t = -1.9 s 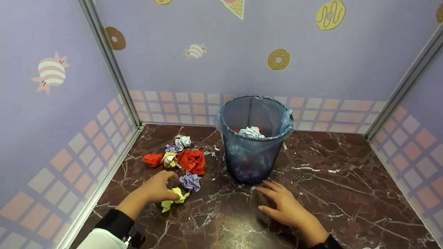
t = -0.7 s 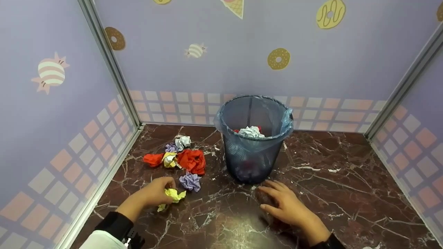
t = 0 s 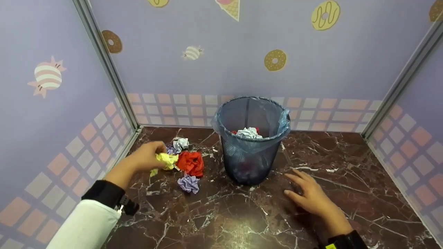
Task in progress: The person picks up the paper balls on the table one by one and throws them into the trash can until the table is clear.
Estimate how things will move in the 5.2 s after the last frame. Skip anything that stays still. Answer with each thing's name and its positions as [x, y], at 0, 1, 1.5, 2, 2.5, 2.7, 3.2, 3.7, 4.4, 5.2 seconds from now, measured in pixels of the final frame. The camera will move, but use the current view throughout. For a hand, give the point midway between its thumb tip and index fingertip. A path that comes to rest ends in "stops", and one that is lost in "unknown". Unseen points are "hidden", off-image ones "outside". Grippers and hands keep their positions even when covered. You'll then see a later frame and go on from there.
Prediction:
yellow crumpled paper ball: [165, 160] [219, 106] [234, 106] [234, 118] [232, 128] stops
left hand: [164, 159] [215, 104] [230, 103] [236, 100] [235, 93] [226, 94] [186, 107] [160, 131] [154, 156] [152, 169]
right hand: [283, 180] [333, 181] unknown

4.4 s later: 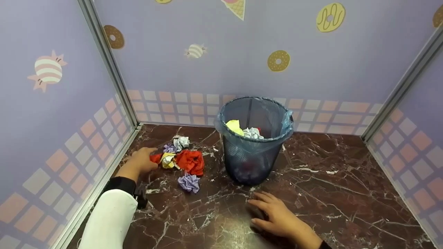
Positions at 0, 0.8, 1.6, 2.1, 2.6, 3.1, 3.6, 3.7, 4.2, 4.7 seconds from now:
small red crumpled paper ball: [156, 158] [154, 166] [151, 160] [162, 130] [201, 106] [236, 98] [249, 99] [249, 99] [255, 164] [255, 164]
left hand: [154, 154] [152, 168] [149, 161] [161, 133] [199, 110] [231, 101] [243, 101] [243, 101] [250, 95] [225, 96]
right hand: [247, 207] [249, 207] [250, 202] [270, 188] [300, 180] [330, 184] [334, 185] [334, 185] [333, 185] [316, 180]

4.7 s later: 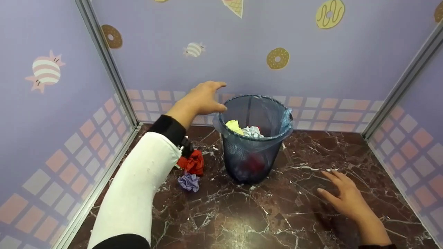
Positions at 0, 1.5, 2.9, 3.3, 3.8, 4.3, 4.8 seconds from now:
yellow and white crumpled paper ball: hidden [167, 159] [168, 161] [161, 151] [164, 129] [194, 106] [226, 96]
left hand: [224, 95] [167, 158] [165, 162] [158, 153] [163, 132] [192, 110] [220, 99]
right hand: [317, 178] [256, 203] [259, 203] [262, 201] [275, 190] [300, 180] [329, 180]

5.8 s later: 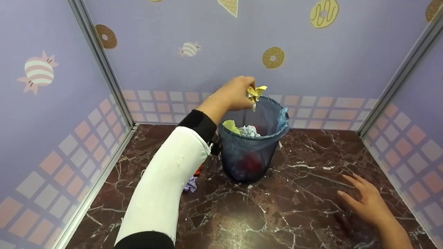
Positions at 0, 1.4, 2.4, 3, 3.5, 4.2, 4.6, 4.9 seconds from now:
purple crumpled paper ball: [190, 185] [190, 185] [190, 185] [190, 185] [187, 183] [183, 182] [180, 169] [178, 156]
left hand: [250, 96] [214, 97] [175, 150] [183, 170] [184, 179] [179, 178] [173, 166] [172, 153]
right hand: [338, 181] [316, 175] [269, 188] [263, 194] [265, 193] [266, 191] [277, 184] [288, 182]

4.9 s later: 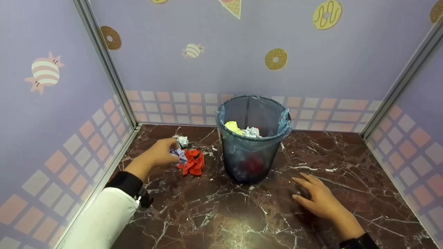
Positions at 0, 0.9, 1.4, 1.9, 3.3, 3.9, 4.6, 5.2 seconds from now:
purple crumpled paper ball: [180, 156] [201, 109] [234, 97] [251, 102] hidden hidden hidden hidden
left hand: [175, 153] [197, 109] [229, 98] [244, 100] [224, 93] [190, 117] [182, 147] [182, 161]
right hand: [290, 184] [332, 190] [349, 192] [355, 193] [330, 184] [288, 187] [266, 200] [266, 201]

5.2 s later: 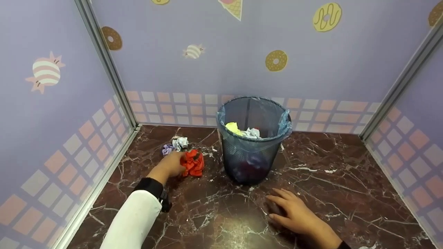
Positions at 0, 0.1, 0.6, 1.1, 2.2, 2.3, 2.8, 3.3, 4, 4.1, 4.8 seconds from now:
red crumpled paper ball: [188, 158] [188, 157] [187, 159] [185, 161] [173, 131] [174, 126] [191, 106] [232, 94] [267, 100] [268, 100] [259, 133]
left hand: [183, 162] [182, 163] [181, 165] [176, 165] [164, 136] [164, 131] [181, 111] [220, 100] [253, 103] [253, 103] [259, 100]
right hand: [266, 202] [266, 202] [266, 202] [266, 202] [284, 199] [287, 198] [312, 193] [328, 192] [329, 193] [329, 194] [326, 194]

